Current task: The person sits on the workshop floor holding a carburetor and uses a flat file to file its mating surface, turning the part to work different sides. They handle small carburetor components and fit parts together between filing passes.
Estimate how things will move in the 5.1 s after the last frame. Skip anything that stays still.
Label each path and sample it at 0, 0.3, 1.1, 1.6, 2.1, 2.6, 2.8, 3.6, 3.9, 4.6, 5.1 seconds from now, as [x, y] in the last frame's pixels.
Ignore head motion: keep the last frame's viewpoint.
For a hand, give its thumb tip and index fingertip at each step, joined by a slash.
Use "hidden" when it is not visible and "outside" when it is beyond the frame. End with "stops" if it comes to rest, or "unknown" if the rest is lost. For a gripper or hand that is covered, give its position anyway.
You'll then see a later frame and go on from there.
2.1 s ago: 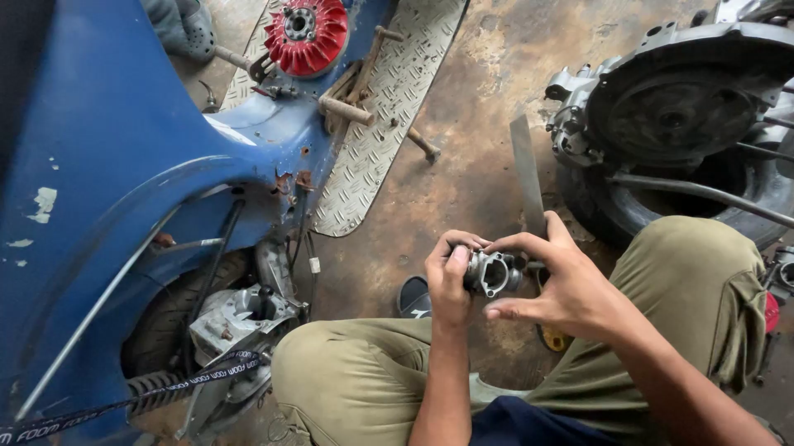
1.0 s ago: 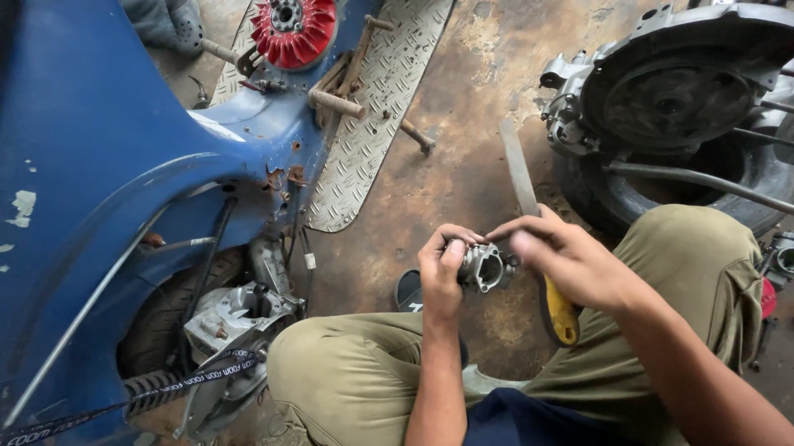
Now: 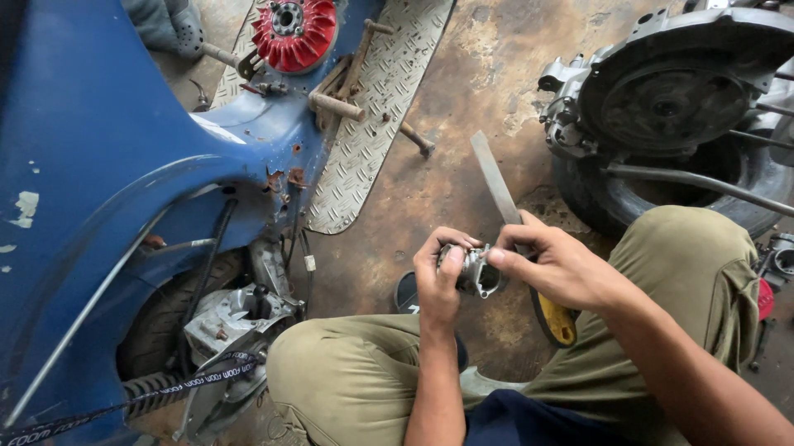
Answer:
silver carburetor body: [479, 271] [485, 272] [457, 256] [446, 250] [424, 221] [431, 214] [414, 218] [418, 219] [423, 217] [424, 214] [414, 216]
flat file with yellow handle: [520, 238] [541, 221] [483, 238] [494, 257] [500, 254] stops
left hand: [459, 249]/[469, 252] [459, 247]/[477, 251] [414, 235]/[442, 236] [403, 239]/[421, 235] [419, 233]/[408, 211] [439, 218]/[417, 211] [422, 213]/[401, 216] [426, 208]/[406, 215] [430, 209]/[410, 216] [431, 209]/[408, 216] [419, 207]/[402, 216]
right hand: [496, 259]/[501, 270] [526, 211]/[509, 204] [473, 232]/[487, 216] [497, 263]/[507, 245] [534, 140]/[534, 121] [499, 195]/[498, 176] [479, 204]/[479, 194] [494, 230]/[494, 220] [493, 229]/[495, 218] [473, 201]/[471, 195] [458, 175]/[457, 158]

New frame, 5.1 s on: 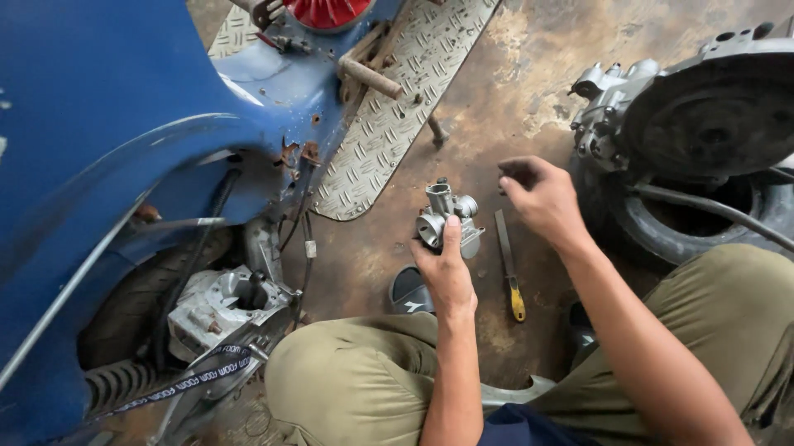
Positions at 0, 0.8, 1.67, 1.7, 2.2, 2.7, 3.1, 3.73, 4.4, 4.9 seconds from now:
silver carburetor body: [447, 221] [464, 227] [476, 228] [476, 228] [478, 229] [476, 231] [474, 232] [479, 233] [479, 234] [450, 227]
left hand: [459, 214]/[430, 217] [479, 230]/[454, 225] [485, 230]/[464, 228] [485, 230]/[465, 228] [487, 230]/[466, 230] [488, 232]/[464, 230] [498, 235]/[463, 228] [506, 239]/[467, 228] [503, 240]/[466, 228] [464, 223]/[436, 227]
right hand: [500, 184]/[502, 165] [530, 254]/[531, 234] [537, 243]/[536, 234] [536, 244]/[536, 236] [535, 248]/[534, 237] [532, 250]/[532, 242] [531, 252]/[529, 243] [530, 254]/[526, 242] [535, 249]/[530, 238] [515, 231]/[511, 218]

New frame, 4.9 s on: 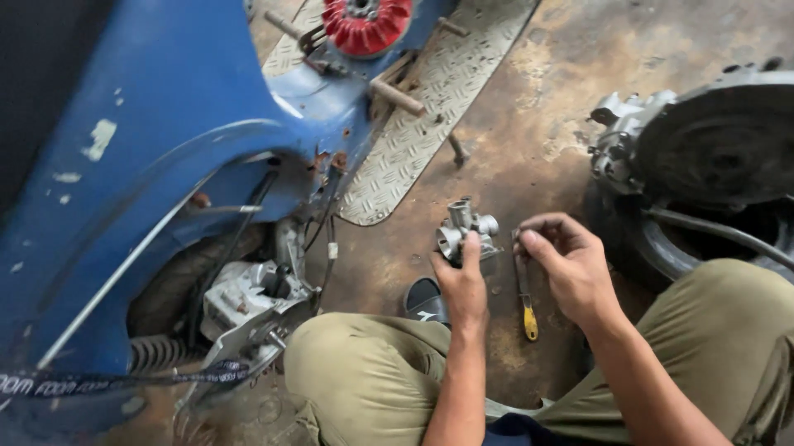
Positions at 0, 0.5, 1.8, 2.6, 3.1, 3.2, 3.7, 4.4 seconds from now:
silver carburetor body: [465, 233] [425, 241] [429, 239] [517, 247] [511, 250] [511, 250] [571, 254] outside
left hand: [478, 228]/[453, 233] [421, 234]/[414, 244] [420, 236]/[413, 244] [510, 248]/[508, 236] [513, 249]/[506, 239] [517, 250]/[507, 239] [583, 268]/[551, 239] outside
right hand: [525, 236]/[522, 224] [423, 164]/[423, 155] [470, 217]/[471, 208] [536, 251]/[542, 207] [534, 251]/[531, 227] [534, 251]/[533, 236] [613, 259]/[624, 236] outside

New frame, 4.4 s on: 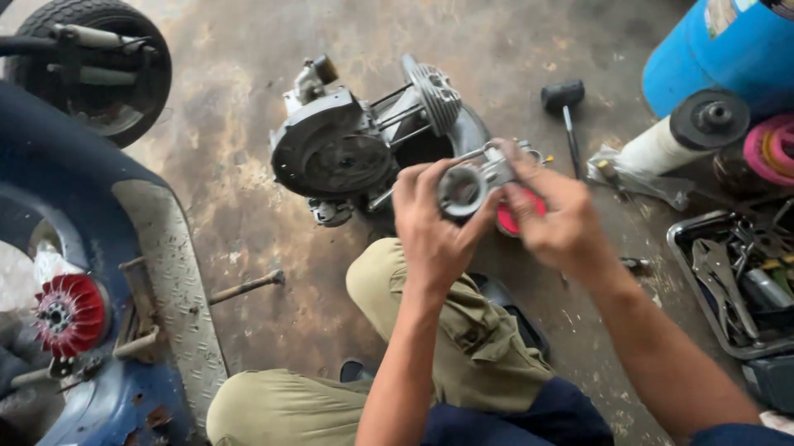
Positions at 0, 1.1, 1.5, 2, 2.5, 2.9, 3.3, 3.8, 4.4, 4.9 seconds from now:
silver carburetor body: [475, 183] [487, 164] [475, 159] [325, 261] [290, 307] [262, 311] [265, 316] [265, 316] [264, 309] [255, 305]
carburetor top cap: hidden [526, 203] [531, 182] [414, 197] [285, 250] [236, 262] [226, 275] [217, 281] [202, 272] [166, 275]
left hand: [499, 198]/[454, 166] [496, 163]/[469, 157] [479, 163]/[454, 149] [359, 268]/[304, 247] [347, 308]/[264, 308] [320, 306]/[237, 314] [322, 307]/[238, 319] [321, 309]/[238, 316] [311, 302]/[223, 321] [326, 282]/[210, 332]
right hand: [500, 190]/[493, 151] [527, 214]/[526, 197] [537, 203]/[536, 174] [443, 206]/[413, 173] [331, 253]/[299, 213] [293, 233]/[257, 220] [288, 248]/[256, 234] [284, 252]/[254, 242] [272, 237]/[248, 229] [275, 195]/[214, 217]

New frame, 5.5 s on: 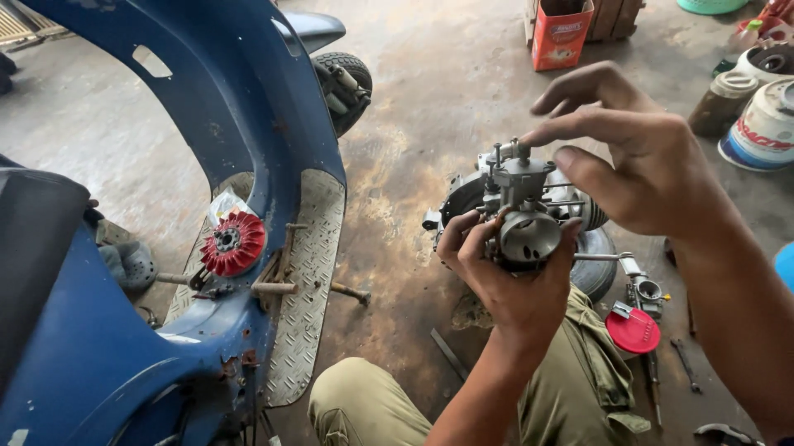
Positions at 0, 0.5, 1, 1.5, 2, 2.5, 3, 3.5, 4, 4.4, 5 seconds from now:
silver carburetor body: [524, 223] [519, 225] [515, 229] [530, 217] [579, 205] [579, 209] [573, 210] [568, 209] [566, 213] stops
carburetor top cap: [522, 165] [521, 164] [517, 170] [531, 154] [584, 140] [586, 143] [577, 144] [574, 145] [571, 148] stops
left hand: [576, 229]/[495, 223] [571, 234]/[488, 224] [566, 238]/[482, 229] [586, 227]/[496, 217] [634, 217]/[542, 203] [635, 218]/[544, 206] [628, 218]/[537, 206] [619, 219]/[533, 207] [616, 220]/[534, 211] [618, 223]/[531, 210] [609, 227]/[529, 213]
right hand: [569, 163]/[534, 149] [555, 170]/[533, 143] [561, 176]/[529, 154] [595, 175]/[549, 143] [644, 177]/[603, 124] [643, 180]/[604, 129] [627, 184]/[594, 124] [621, 183]/[587, 125] [611, 178]/[584, 131] [603, 173]/[582, 128] [596, 175]/[577, 131]

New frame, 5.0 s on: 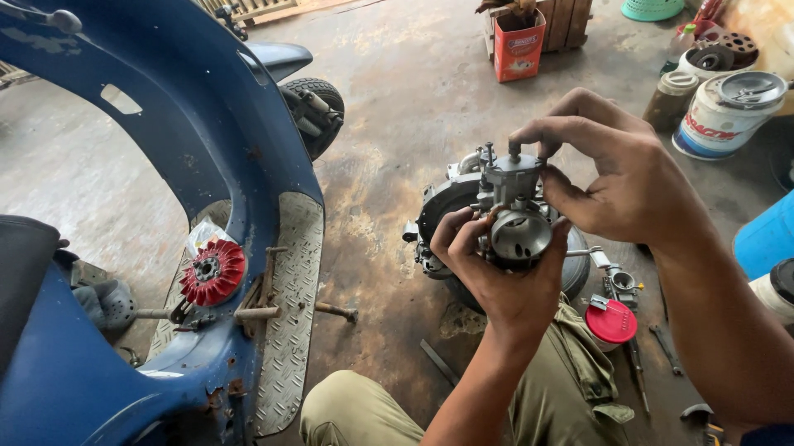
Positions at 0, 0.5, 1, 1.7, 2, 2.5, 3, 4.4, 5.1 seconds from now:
silver carburetor body: [516, 219] [515, 220] [515, 221] [509, 219] [510, 220] [501, 229] [484, 256] [564, 274] [565, 276]
carburetor top cap: [515, 161] [514, 162] [514, 161] [507, 162] [508, 163] [500, 176] [487, 212] [584, 321] [581, 324]
left hand: [561, 228]/[487, 221] [561, 227]/[485, 221] [559, 226]/[482, 218] [551, 227]/[480, 220] [556, 227]/[480, 219] [543, 233]/[473, 233] [513, 255]/[462, 258] [585, 289]/[553, 242] [586, 292]/[555, 245]
right hand: [545, 181]/[521, 143] [547, 181]/[520, 144] [544, 179]/[519, 143] [537, 178]/[512, 145] [542, 184]/[515, 144] [512, 204]/[505, 157] [499, 239]/[494, 196] [578, 326]/[588, 314] [573, 325]/[588, 315]

